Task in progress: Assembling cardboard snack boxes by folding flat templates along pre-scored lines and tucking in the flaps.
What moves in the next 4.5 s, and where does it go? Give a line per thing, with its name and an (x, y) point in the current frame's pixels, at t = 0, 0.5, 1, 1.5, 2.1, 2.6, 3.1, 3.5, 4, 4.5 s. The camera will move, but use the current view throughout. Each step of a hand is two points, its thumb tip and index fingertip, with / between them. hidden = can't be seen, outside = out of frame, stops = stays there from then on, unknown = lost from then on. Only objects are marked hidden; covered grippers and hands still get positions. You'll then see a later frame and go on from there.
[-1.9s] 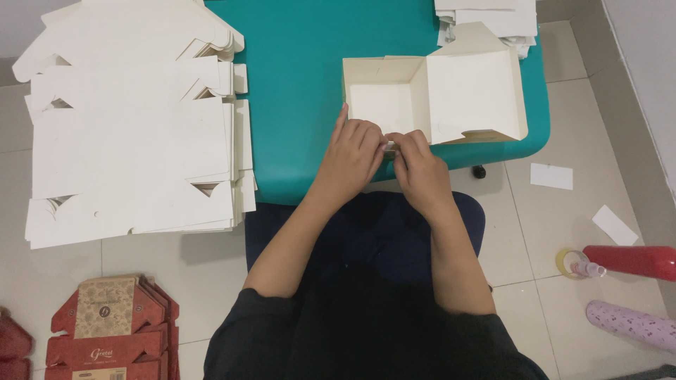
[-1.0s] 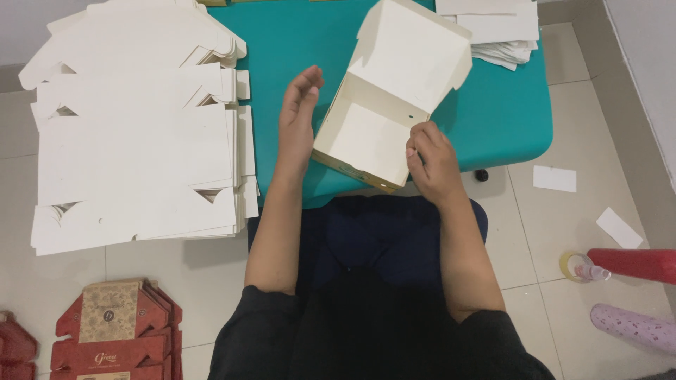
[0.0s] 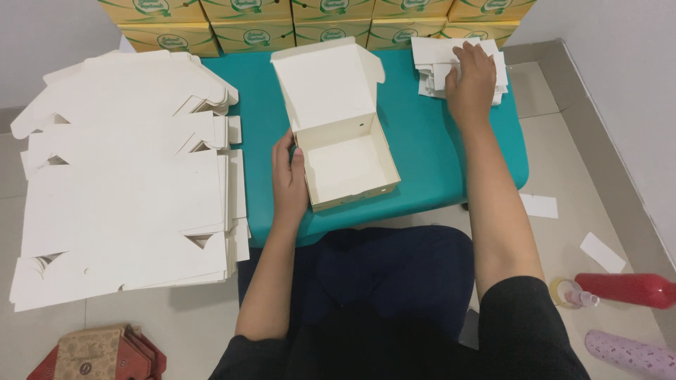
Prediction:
yellow and green snack box: (340, 142) (343, 139) (338, 142) (338, 146) (347, 152) (345, 155) (347, 159) (349, 160) (347, 163) (347, 166)
white paper liner: (446, 54) (444, 42) (392, 100) (319, 187) (335, 187) stops
left hand: (298, 151)/(294, 130) (300, 150)/(296, 129) (295, 147)/(292, 125) (295, 150)/(292, 128) (302, 151)/(299, 129) (307, 164)/(293, 129) (306, 167)/(287, 136) (306, 169)/(300, 163) (305, 172)/(299, 163) (305, 175)/(299, 163)
right hand: (454, 73)/(454, 51) (455, 54)/(456, 51) (414, 106)/(407, 105) (340, 175)/(341, 172) (410, 92)/(392, 87) (392, 146)/(396, 108) (395, 156)/(398, 116) (398, 160)/(399, 116) (393, 163)/(392, 119) (394, 166)/(391, 123)

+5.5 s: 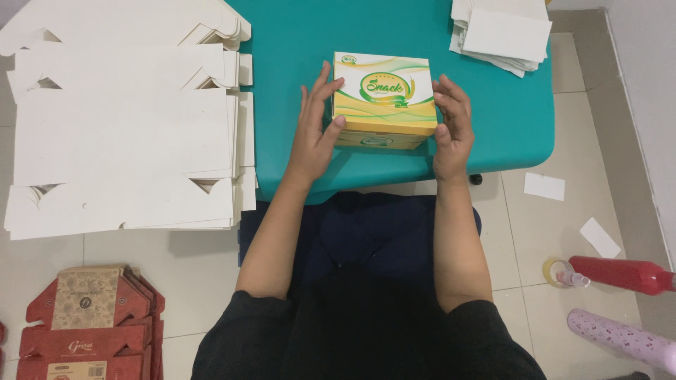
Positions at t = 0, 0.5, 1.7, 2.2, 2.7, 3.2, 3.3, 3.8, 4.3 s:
yellow and green snack box: (383, 99) (387, 92) (387, 91) (386, 90) (381, 91) (223, 80) (176, 46) outside outside
left hand: (346, 113)/(344, 81) (347, 118)/(340, 74) (336, 121)/(330, 71) (338, 121)/(335, 72) (367, 163)/(330, 114) (239, 200)/(163, 125) (202, 163)/(116, 90) outside outside
right hand: (437, 125)/(432, 96) (414, 123)/(432, 91) (430, 136)/(448, 74) (431, 135)/(448, 72) (407, 148)/(427, 118) (282, 165)/(294, 112) (248, 142)/(255, 81) outside outside

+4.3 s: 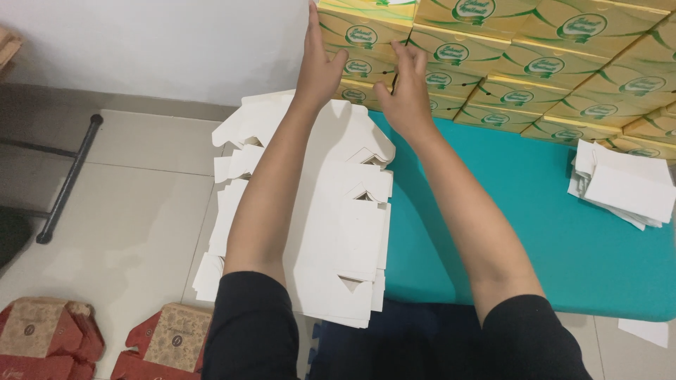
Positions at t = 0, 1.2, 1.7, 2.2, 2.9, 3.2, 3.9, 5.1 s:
flat die-cut snack box template: (317, 206) (288, 220) (386, 254) (499, 235) (473, 238) (586, 238) (508, 230) (511, 236)
flat die-cut snack box template: hidden hidden (283, 266) (377, 246) (341, 234) (393, 251) (281, 206) (294, 230)
left hand: (340, 54)/(311, 5) (231, 297)/(228, 255) (343, 313)/(367, 296) (386, 261)/(350, 208) (365, 187)/(346, 166) (375, 211)/(361, 192) (227, 206)/(218, 199) (486, 341)/(517, 303)
right hand: (382, 84)/(393, 43) (326, 284)/(319, 268) (480, 319)/(448, 301) (604, 318)/(603, 294) (477, 322)/(467, 294) (575, 318)/(562, 312) (511, 320)/(497, 290) (515, 290)/(528, 275)

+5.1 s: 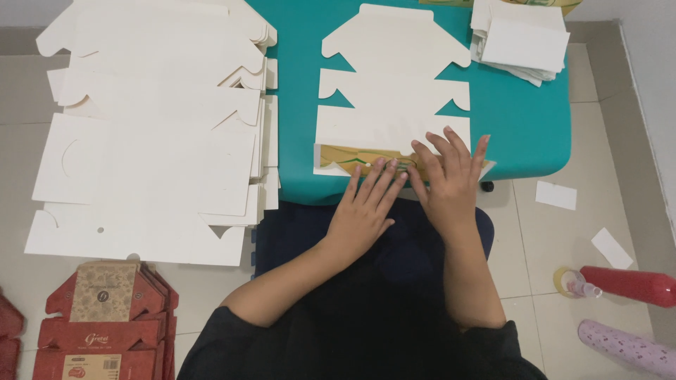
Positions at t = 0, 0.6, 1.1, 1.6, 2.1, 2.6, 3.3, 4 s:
flat die-cut snack box template: (394, 103) (394, 101) (394, 99) (392, 98) (395, 99) (389, 130) (387, 119) (388, 116)
left hand: (391, 219)/(407, 172) (364, 196)/(357, 147) (364, 188)/(356, 145) (374, 191)/(360, 142) (366, 200)/(357, 148) (397, 255)/(410, 251) (392, 206)/(388, 161) (391, 194)/(387, 158)
right hand: (408, 162)/(412, 141) (399, 174)/(399, 151) (367, 177)/(362, 149) (430, 166)/(437, 142) (410, 178)/(403, 149) (432, 197)/(412, 185) (405, 119)/(398, 111) (398, 168)/(392, 159)

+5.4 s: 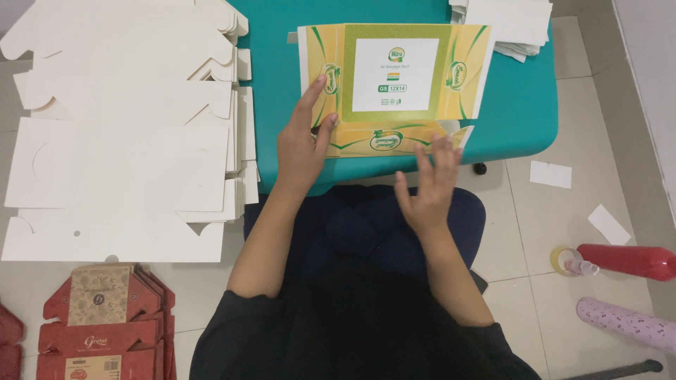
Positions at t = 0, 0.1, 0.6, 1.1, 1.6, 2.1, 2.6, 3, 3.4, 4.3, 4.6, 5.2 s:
flat die-cut snack box template: (393, 90) (390, 87) (377, 91) (375, 91) (376, 91) (376, 93) (380, 88) (388, 101) (581, 146) (440, 86) (431, 84) (409, 92)
left hand: (335, 113)/(322, 76) (332, 113)/(320, 73) (364, 189)/(361, 155) (366, 201)/(356, 157) (340, 202)/(319, 160) (339, 209)/(321, 163) (339, 214)/(328, 166) (338, 217)/(327, 171) (339, 217)/(323, 170) (328, 157)/(341, 131) (333, 138)/(334, 129) (325, 163)/(327, 140)
right hand: (395, 171)/(415, 143) (381, 172)/(394, 143) (363, 168)/(360, 154) (382, 167)/(379, 155) (446, 163)/(443, 151) (348, 176)/(343, 160) (483, 92)/(489, 81) (470, 112)/(471, 96) outside (382, 167)/(392, 135) (349, 176)/(359, 139) (327, 178)/(337, 136)

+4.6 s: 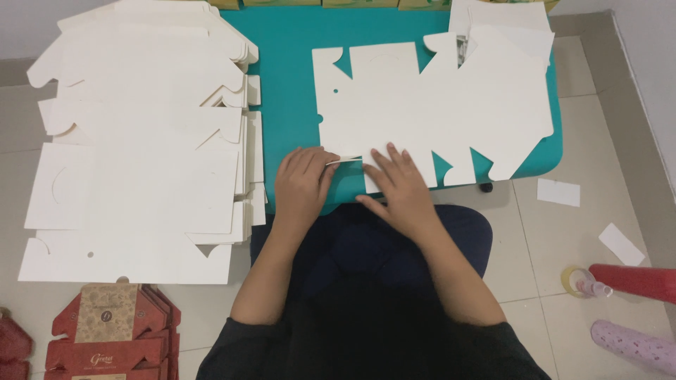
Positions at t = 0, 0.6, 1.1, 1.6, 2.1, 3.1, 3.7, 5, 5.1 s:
flat die-cut snack box template: (433, 111) (412, 118) (412, 121) (415, 120) (412, 118) (416, 125) (413, 122) stops
left hand: (338, 164)/(339, 155) (330, 188)/(333, 165) (344, 189)/(331, 168) (349, 188)/(339, 162) (344, 182)/(333, 165) (349, 189)/(339, 169) (361, 193)/(347, 166) stops
right hand: (354, 200)/(363, 164) (332, 201)/(342, 161) (343, 195)/(338, 162) (351, 193)/(348, 166) (347, 201)/(346, 167) (411, 174)/(405, 167) (396, 155)/(404, 150) (414, 166)/(419, 168) (412, 167)/(419, 170)

